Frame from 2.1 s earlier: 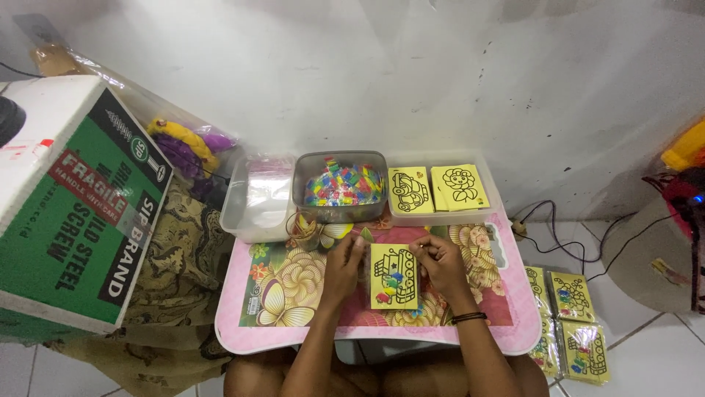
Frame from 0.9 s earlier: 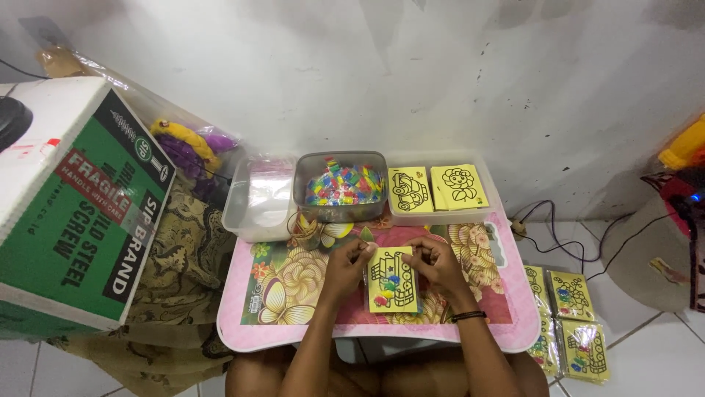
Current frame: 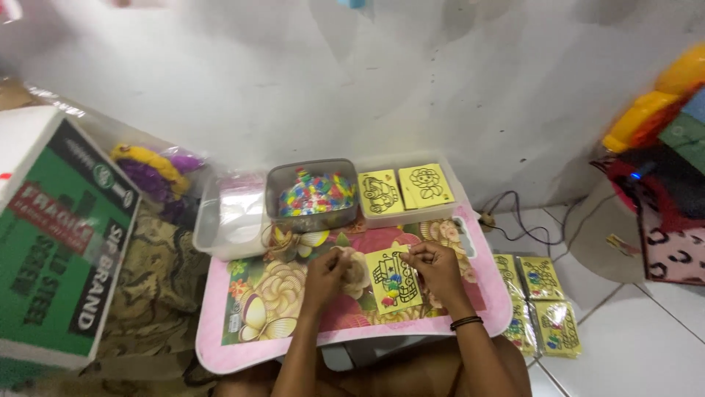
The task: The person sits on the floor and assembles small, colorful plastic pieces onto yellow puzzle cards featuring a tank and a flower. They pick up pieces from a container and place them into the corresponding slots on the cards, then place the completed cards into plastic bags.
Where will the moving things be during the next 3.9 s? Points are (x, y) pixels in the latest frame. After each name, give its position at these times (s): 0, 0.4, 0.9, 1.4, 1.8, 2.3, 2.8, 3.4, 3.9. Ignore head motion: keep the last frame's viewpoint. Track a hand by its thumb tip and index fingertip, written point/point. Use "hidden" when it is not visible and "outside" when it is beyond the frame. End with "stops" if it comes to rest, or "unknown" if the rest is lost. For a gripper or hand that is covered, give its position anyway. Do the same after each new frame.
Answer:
bagged yellow ship card with colorful pieces: (393, 280) (508, 275) (589, 308) (536, 278) (506, 268) (499, 267) (499, 267) (503, 266) (511, 275)
left hand: (350, 254)/(351, 268) (346, 255)/(348, 265) (351, 255)/(352, 270) (344, 258)/(343, 275) (339, 261)/(340, 276) (335, 264)/(333, 281) (335, 264)/(332, 281) (342, 261)/(341, 280) (354, 264)/(355, 278)
right hand: (403, 257)/(409, 254) (528, 260)/(531, 256) (613, 296)/(611, 296) (546, 264)/(553, 263) (519, 255)/(524, 261) (490, 271)/(494, 256) (492, 266)/(495, 262) (493, 272)/(501, 255) (519, 241)/(533, 229)

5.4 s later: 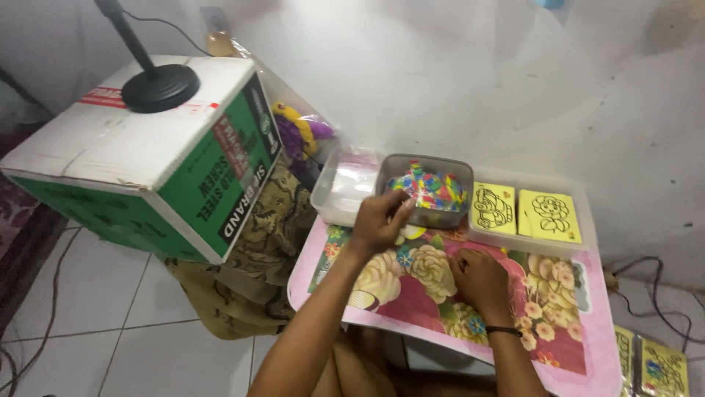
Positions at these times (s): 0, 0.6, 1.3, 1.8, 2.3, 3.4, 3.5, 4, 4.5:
clear plastic bag: hidden hidden (351, 186) (355, 180) (465, 264) (465, 255) stops
left hand: (413, 203)/(411, 211) (344, 192)/(347, 191) (353, 205)/(343, 204) (355, 173)/(345, 175) (431, 276)/(439, 276) (431, 257)/(429, 229) (435, 253)/(422, 221) (438, 254)/(441, 255) (433, 248)/(431, 258)
right hand: (453, 261)/(463, 275) (453, 256)/(464, 269) (451, 255)/(465, 270) (453, 256)/(465, 274) (513, 249)/(475, 260) (496, 258)/(513, 245) (504, 256)/(521, 249) (492, 255)/(491, 254) (494, 254)/(497, 256)

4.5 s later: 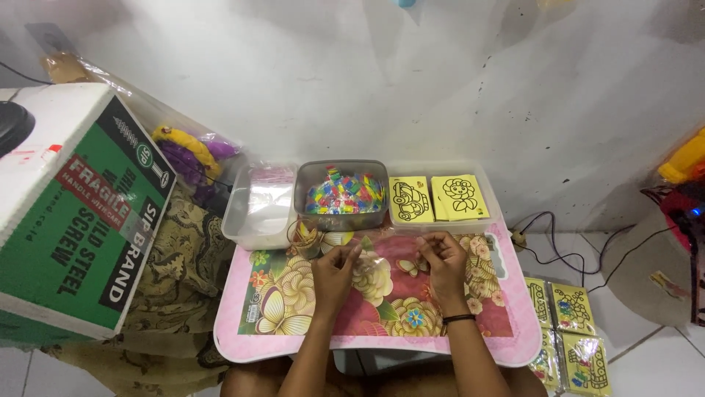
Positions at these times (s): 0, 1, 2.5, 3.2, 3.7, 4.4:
right hand: (419, 239)/(422, 240) (415, 250)/(403, 243) (421, 248)/(408, 241) (421, 245)/(406, 245) (427, 244)/(412, 242) (428, 246)/(413, 234)

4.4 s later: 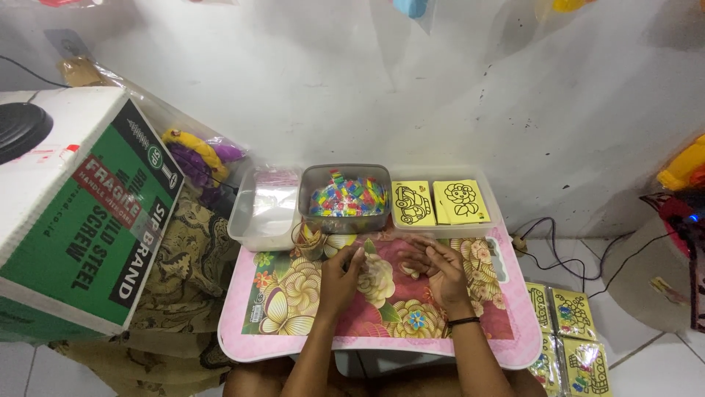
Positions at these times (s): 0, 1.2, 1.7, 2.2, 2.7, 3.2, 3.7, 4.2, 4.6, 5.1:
clear plastic bag: (389, 254) (389, 253) (378, 245) (383, 248) (381, 248) (381, 247) (374, 244) (374, 244) (377, 248) (381, 248)
yellow flower card: (460, 202) (460, 202) (460, 202) (459, 199) (459, 200) (465, 193) (442, 244) (415, 262) (446, 244) (439, 249)
left hand: (363, 249)/(369, 261) (355, 248)/(363, 261) (350, 248)/(360, 261) (351, 246)/(361, 259) (353, 248)/(360, 261) (352, 247)/(359, 262) (339, 246)/(350, 256) (338, 245)/(348, 260) (344, 246)/(353, 261) (348, 247)/(358, 262)
right hand: (431, 248)/(415, 237) (451, 247)/(438, 238) (464, 214)/(461, 207) (458, 211)/(461, 207) (462, 212)/(463, 213) (487, 199)/(479, 187) (474, 255)/(453, 239) (420, 265)/(436, 231) (455, 250)/(467, 231) (452, 250)/(465, 234)

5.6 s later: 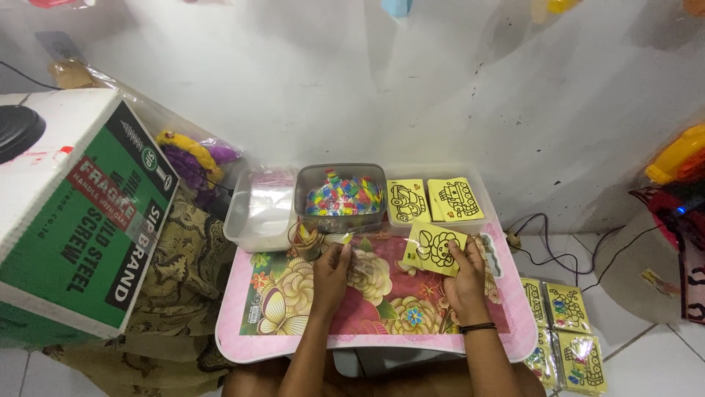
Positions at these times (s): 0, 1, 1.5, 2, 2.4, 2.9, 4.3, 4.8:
yellow flower card: (434, 248) (433, 249) (433, 249) (428, 252) (431, 251) (428, 254) (400, 256) (392, 255)
left hand: (347, 246)/(356, 259) (349, 247)/(357, 261) (345, 245)/(354, 259) (347, 247)/(356, 259) (347, 246)/(355, 262) (345, 247)/(355, 260) (374, 267)/(370, 258) (373, 266)/(364, 254)
right hand: (452, 244)/(457, 232) (453, 242)/(456, 233) (453, 242)/(457, 233) (448, 245)/(450, 237) (453, 246)/(455, 238) (448, 246)/(450, 237) (429, 254)/(427, 245) (416, 259)/(425, 241)

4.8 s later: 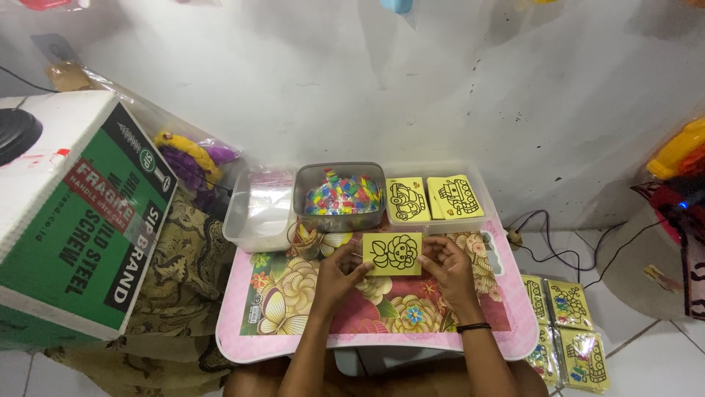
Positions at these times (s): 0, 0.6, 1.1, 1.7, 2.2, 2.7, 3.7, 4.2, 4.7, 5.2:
clear plastic bag: (387, 255) (386, 253) (386, 253) (383, 254) (386, 257) (387, 261) (365, 248) stops
yellow flower card: (392, 254) (384, 253) (379, 253) (370, 255) (373, 258) (373, 261) (356, 249) stops
left hand: (372, 265)/(364, 253) (372, 265)/(365, 247) (370, 265)/(363, 249) (372, 265)/(362, 253) (350, 251)/(363, 248) (349, 253)/(359, 249) (334, 245)/(339, 243) (335, 243)/(343, 244) stops
right hand: (416, 258)/(425, 240) (417, 258)/(430, 230) (415, 262)/(429, 235) (412, 265)/(419, 237) (420, 256)/(429, 229) (424, 256)/(434, 225) (382, 196)/(375, 177) (335, 204)/(345, 214) (324, 207)/(345, 223) (346, 215)/(349, 215)

